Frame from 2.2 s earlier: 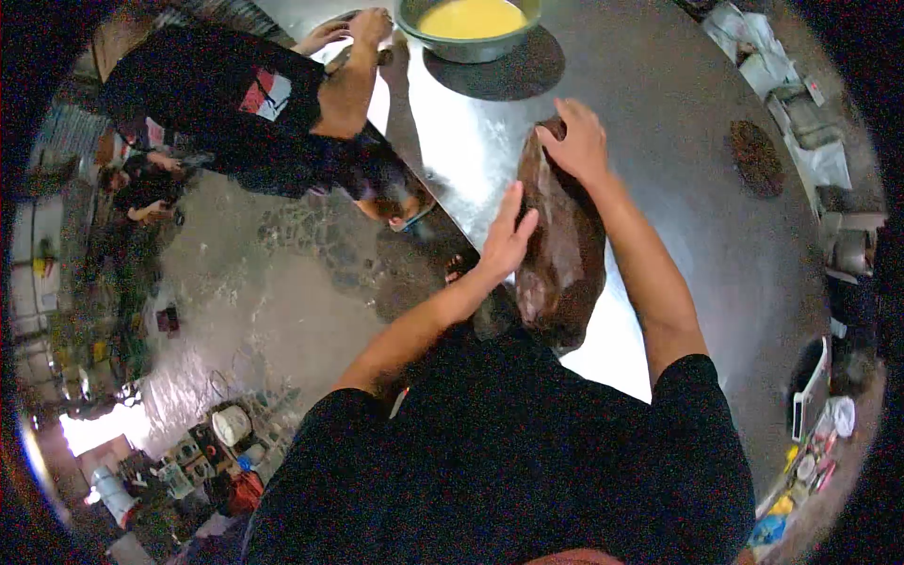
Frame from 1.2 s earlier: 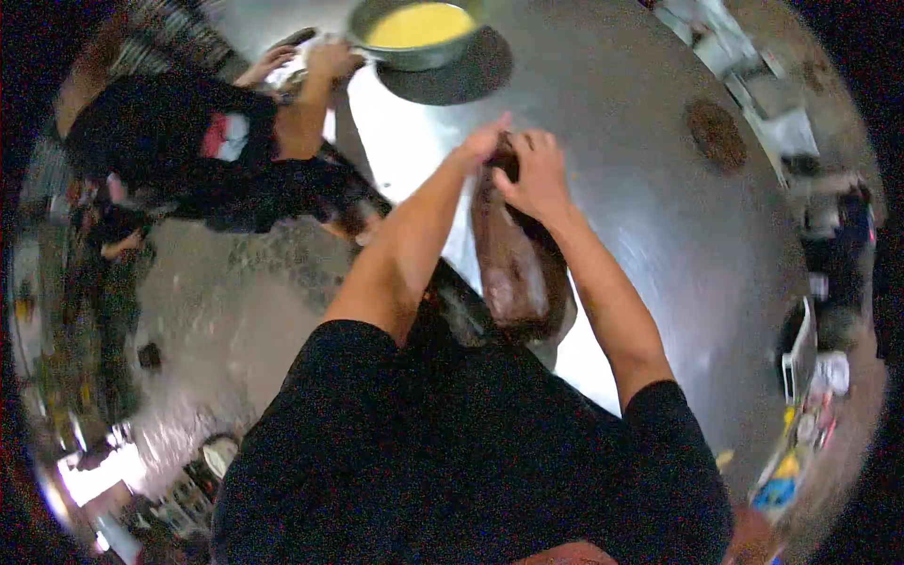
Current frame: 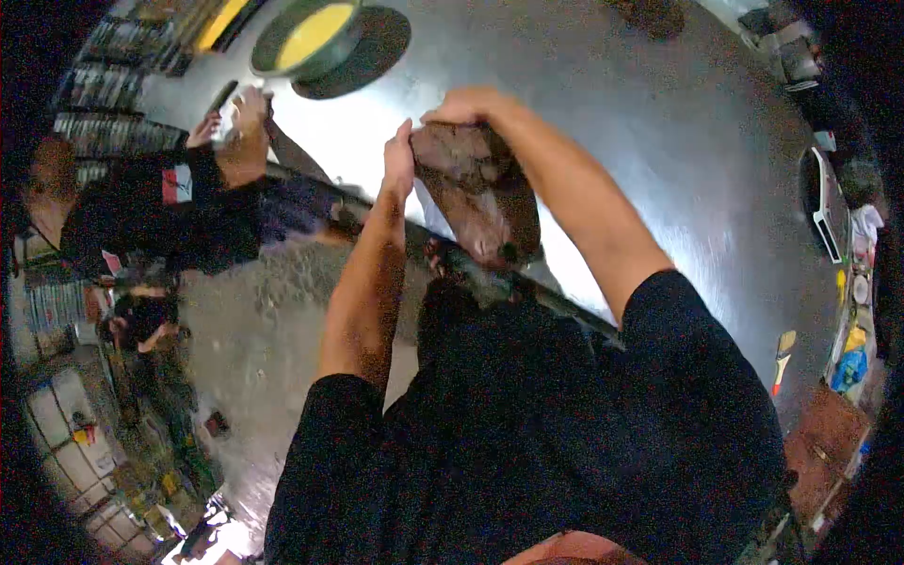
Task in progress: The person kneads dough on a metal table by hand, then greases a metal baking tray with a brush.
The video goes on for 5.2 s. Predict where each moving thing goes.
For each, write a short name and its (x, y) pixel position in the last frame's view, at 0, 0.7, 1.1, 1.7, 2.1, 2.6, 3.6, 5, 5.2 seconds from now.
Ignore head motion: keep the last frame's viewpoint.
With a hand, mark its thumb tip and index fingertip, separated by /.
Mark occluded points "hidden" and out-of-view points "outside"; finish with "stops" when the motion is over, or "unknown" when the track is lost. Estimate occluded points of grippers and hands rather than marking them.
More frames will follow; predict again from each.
large brown dough lump: (470, 186) (496, 202) (497, 199) (577, 261) (572, 253) (569, 181) (495, 137) (507, 181) (505, 176)
left hand: (406, 117)/(423, 129) (412, 127)/(426, 132) (483, 153)/(491, 173) (584, 234)/(562, 225) (554, 232)/(529, 234) (496, 162)/(534, 148) (494, 80)/(495, 77) (420, 119)/(430, 118) (429, 130)/(453, 137)
right hand: (422, 114)/(448, 113) (502, 216)/(500, 172) (537, 240)/(531, 193) (641, 269)/(636, 254) (616, 270)/(620, 252) (598, 179)/(650, 104) (512, 89)/(517, 92) (566, 143)/(572, 122) (559, 161)/(560, 146)

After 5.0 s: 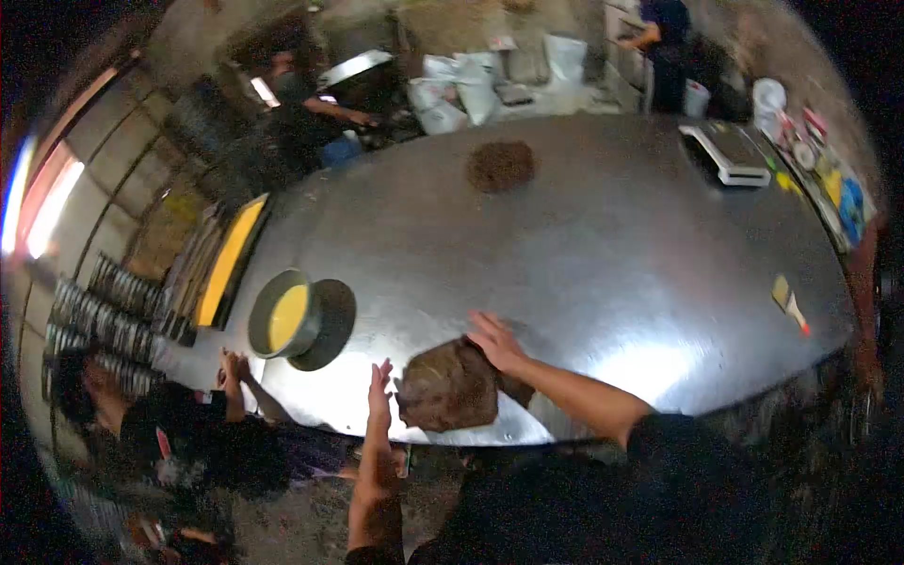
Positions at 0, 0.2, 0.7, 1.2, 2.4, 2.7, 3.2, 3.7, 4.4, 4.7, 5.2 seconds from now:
large brown dough lump: (448, 386) (451, 381) (444, 383) (376, 343) (435, 386) (443, 394) (442, 391) (453, 384) stops
left hand: (376, 367)/(386, 363) (388, 371)/(410, 368) (390, 370)/(416, 366) (352, 350)/(365, 336) (430, 395)/(419, 378) (419, 357)/(409, 344) stops
right hand: (470, 338)/(472, 317) (479, 350)/(482, 336) (453, 393)/(478, 334) (379, 368)/(345, 307) (454, 396)/(443, 366) (426, 354)/(422, 337) (428, 354)/(422, 338) (432, 353)/(429, 335) (559, 390)/(565, 359) (640, 434)/(665, 417) outside

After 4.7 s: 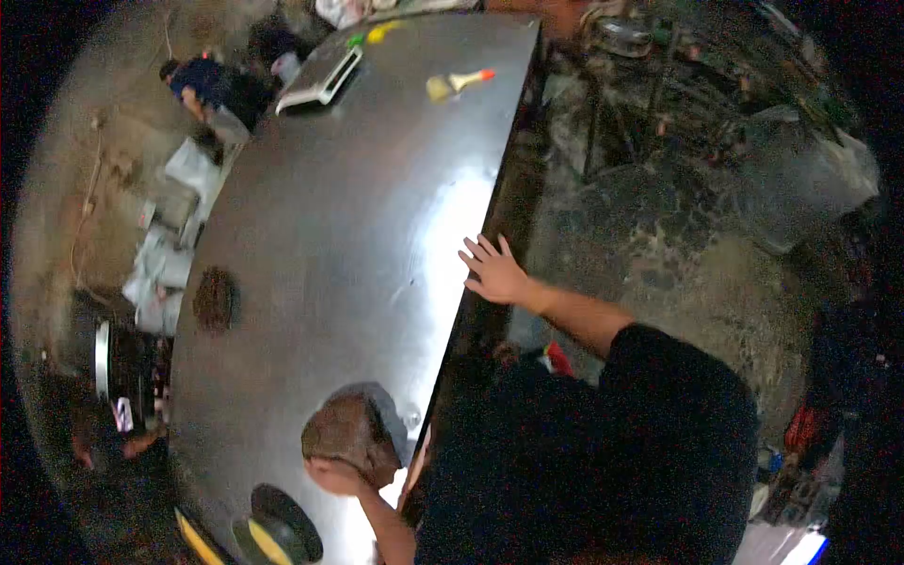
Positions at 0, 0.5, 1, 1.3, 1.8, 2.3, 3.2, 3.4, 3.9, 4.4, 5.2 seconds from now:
brush with orange-tipped handle: (458, 83) (458, 83) (458, 83) (458, 83) (458, 83) (455, 79) (390, 30) (366, 64) (432, 102) (489, 34) (432, 95)
left hand: (313, 460)/(306, 460) (313, 458)/(305, 459) (339, 441)/(328, 458) (344, 428)/(336, 447) (339, 422)/(337, 442) (485, 322)/(486, 326) (567, 219)/(577, 212) (581, 211)/(590, 204) (572, 198)/(575, 195) (648, 274)/(648, 274) (644, 289)/(646, 292)
right hand: (469, 285)/(463, 254) (665, 404)/(670, 405) (658, 299)/(662, 298) (634, 198)/(639, 187) (519, 84)/(511, 67) (480, 68)/(479, 66) (380, 34)/(379, 33) (358, 60)/(360, 63) (429, 91)/(428, 95) (480, 33)/(487, 32) (429, 94)/(424, 94)

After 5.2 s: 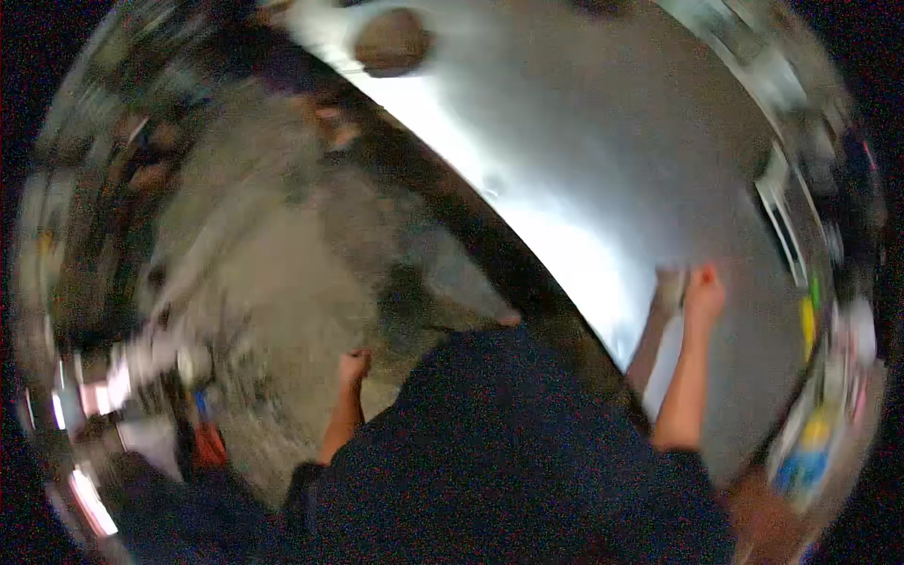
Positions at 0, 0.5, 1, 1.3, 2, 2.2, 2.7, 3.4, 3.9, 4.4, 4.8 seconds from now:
brush with orange-tipped handle: (695, 280) (560, 184) (646, 395) (554, 484) (558, 523) (570, 521) (539, 523) (514, 499) (605, 352) (676, 261) (594, 185)
round metal baking tray with handle: hidden hidden hidden hidden (603, 546) (603, 546) (581, 543) (590, 446) (605, 236) (590, 180) (589, 178)
left hand: (370, 348)/(370, 352) (390, 329)/(388, 329) (343, 321)/(338, 327) (356, 253)/(361, 263) (394, 320)/(396, 335) (370, 315)/(365, 327) (358, 350)/(360, 356) (400, 262)/(397, 264) (437, 194)/(440, 198) (515, 151)/(505, 147) (528, 147)/(516, 155)
right hand: (694, 268)/(700, 267) (565, 178)/(569, 173) (646, 390)/(655, 392) (575, 477)/(562, 486) (571, 545)/(572, 535) (585, 532)/(588, 529) (549, 529)/(551, 533) (545, 504)/(539, 505) (630, 327)/(627, 329) (686, 243)/(688, 239) (598, 177)/(601, 160)

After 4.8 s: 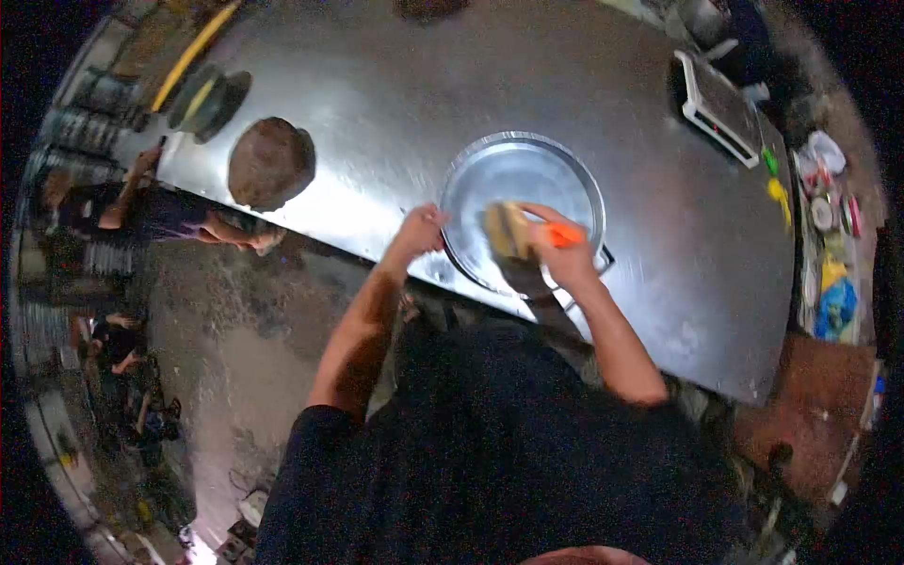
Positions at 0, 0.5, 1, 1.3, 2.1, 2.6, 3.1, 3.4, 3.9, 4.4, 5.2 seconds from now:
brush with orange-tipped handle: (531, 232) (537, 153) (485, 242) (535, 181) (564, 234) (528, 251) (503, 229) (512, 159) (537, 230) (579, 230) (707, 294)
round metal baking tray with handle: (521, 213) (518, 218) (522, 212) (523, 214) (534, 215) (534, 215) (535, 212) (533, 215) (532, 214) (536, 216) (413, 183)
left hand: (450, 215)/(442, 227) (450, 228)/(451, 223) (447, 210)/(449, 229) (428, 219)/(423, 219) (423, 202)/(423, 197) (433, 230)/(437, 233) (463, 209)/(455, 219) (458, 207)/(453, 213) (459, 204)/(457, 225) (460, 202)/(456, 217) (337, 186)/(331, 190)
right hand: (532, 231)/(527, 210) (529, 140)/(534, 134) (484, 235)/(481, 230) (534, 174)/(534, 169) (560, 232)/(560, 220) (519, 273)/(519, 248) (510, 218)/(506, 202) (511, 143)/(514, 138) (534, 220)/(535, 214) (569, 227)/(571, 221) (690, 283)/(699, 292)

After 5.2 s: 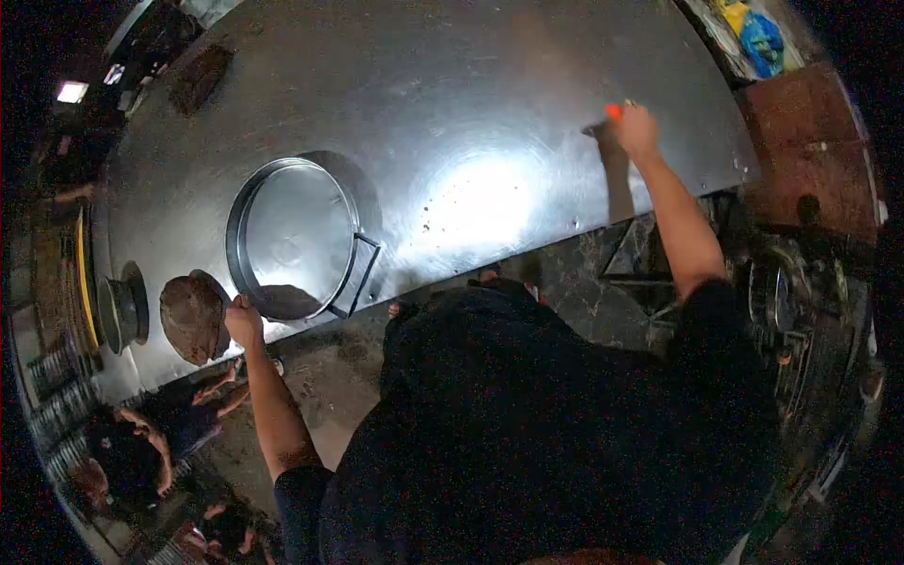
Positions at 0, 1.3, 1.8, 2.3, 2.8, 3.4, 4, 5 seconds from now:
brush with orange-tipped handle: (621, 114) (494, 84) (516, 146) (606, 174) (619, 111) (403, 105) (426, 7) (617, 81)
left hand: (245, 293)/(245, 299) (375, 376)/(383, 382) (470, 430)/(484, 435) (459, 435)/(466, 433) (449, 409)/(456, 410) (428, 398)/(436, 399) (460, 473)/(467, 474) (455, 398)/(456, 400)
right hand: (596, 116)/(612, 118) (487, 73)/(489, 72) (505, 148)/(508, 138) (595, 182)/(595, 161) (605, 107)/(602, 89) (405, 112)/(401, 104) (411, 10)/(421, 5) (609, 81)/(622, 79)

